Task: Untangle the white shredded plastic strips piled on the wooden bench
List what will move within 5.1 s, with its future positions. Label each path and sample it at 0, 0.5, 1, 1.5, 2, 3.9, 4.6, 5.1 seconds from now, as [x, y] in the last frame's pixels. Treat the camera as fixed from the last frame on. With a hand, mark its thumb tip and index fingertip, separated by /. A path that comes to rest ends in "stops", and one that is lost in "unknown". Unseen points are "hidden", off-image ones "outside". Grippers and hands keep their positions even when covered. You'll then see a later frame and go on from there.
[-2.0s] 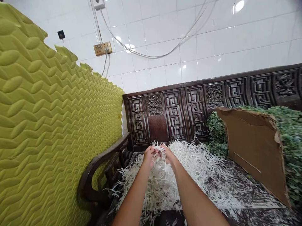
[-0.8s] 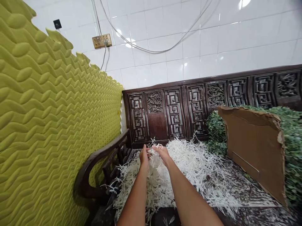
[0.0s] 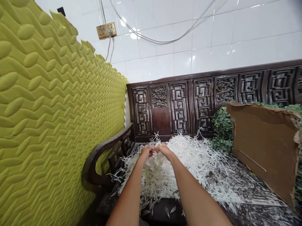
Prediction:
white plastic strip bunch: [155, 150] [157, 148] [158, 147] [160, 148] [157, 151] [163, 152] [166, 148] [171, 158]
left hand: [154, 144]/[153, 149] [149, 145]/[148, 148] [156, 142]/[157, 147] [160, 149]/[158, 150] [158, 149]/[155, 149] [158, 164]/[158, 164] [165, 147]/[163, 157] [171, 156]/[167, 161]
right hand: [154, 143]/[153, 145] [160, 138]/[158, 140] [157, 141]/[158, 142] [158, 142]/[157, 144] [153, 146]/[156, 149] unknown

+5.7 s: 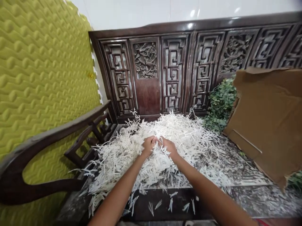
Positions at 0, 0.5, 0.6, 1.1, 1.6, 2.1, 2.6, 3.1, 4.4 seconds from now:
left hand: [156, 138]/[154, 145] [154, 136]/[153, 143] [154, 136]/[153, 143] [155, 137]/[152, 144] [149, 135]/[149, 141] [159, 142]/[157, 142] [151, 137]/[149, 140] [156, 140]/[157, 140] [160, 143]/[161, 141]

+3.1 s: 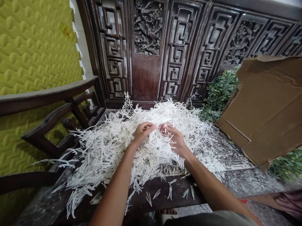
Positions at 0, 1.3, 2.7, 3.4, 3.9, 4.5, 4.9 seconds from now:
white plastic strip bunch: [159, 132] [158, 128] [158, 130] [157, 136] [157, 143] [164, 133] [166, 132]
left hand: [156, 126]/[156, 127] [161, 129]/[161, 127] [155, 127]/[154, 121] [148, 126]/[146, 125] [143, 122]/[141, 125] [149, 120]/[154, 120] [156, 124]/[154, 129]
right hand: [166, 127]/[165, 129] [165, 125]/[163, 115] [165, 125]/[165, 128] [161, 133]/[166, 145] [156, 144]/[163, 153] [169, 124]/[168, 133] [175, 124]/[170, 130]

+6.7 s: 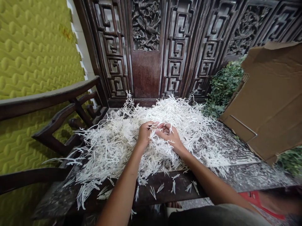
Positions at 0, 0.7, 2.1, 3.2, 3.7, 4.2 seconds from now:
white plastic strip bunch: [158, 130] [158, 131] [141, 129] [143, 130] stops
left hand: [159, 124]/[156, 130] [158, 125]/[155, 128] [141, 125]/[142, 122] [142, 129]/[140, 127] [143, 127]/[141, 127] [139, 127]/[138, 121]
right hand: [156, 132]/[159, 129] [159, 128]/[161, 134] [142, 123]/[143, 128] [145, 128]/[144, 132] unknown

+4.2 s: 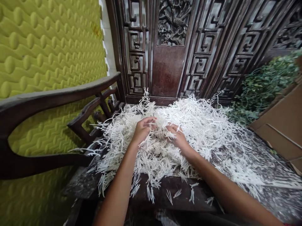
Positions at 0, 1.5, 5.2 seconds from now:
white plastic strip bunch: [162, 129] [161, 133] [167, 135]
left hand: [157, 126]/[157, 120] [161, 128]/[156, 129] outside

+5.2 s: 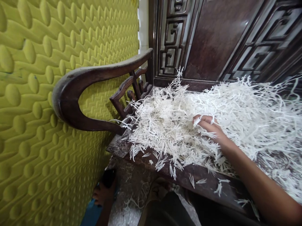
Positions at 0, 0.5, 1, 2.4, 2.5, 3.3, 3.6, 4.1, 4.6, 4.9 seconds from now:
white plastic strip bunch: [198, 122] [198, 122] [197, 122] [191, 119] [191, 118] [191, 116] [188, 120] [200, 114] [198, 113] [196, 114]
left hand: [113, 179]/[104, 181] [115, 178]/[105, 177] [122, 148]/[98, 136] [181, 103]/[176, 110] [179, 103]/[175, 109] [188, 112]/[186, 117] [179, 106]/[177, 111] [183, 105]/[183, 104] [194, 116]/[195, 112] [191, 116]/[191, 110]
right hand: [194, 122]/[194, 122] [194, 122]/[194, 124] [194, 123]/[194, 125] [192, 117]/[191, 125] [192, 117]/[192, 124] [190, 118]/[189, 119] [187, 123]/[186, 127] [196, 111]/[196, 113] [196, 116]/[197, 110] [197, 114]/[198, 113]

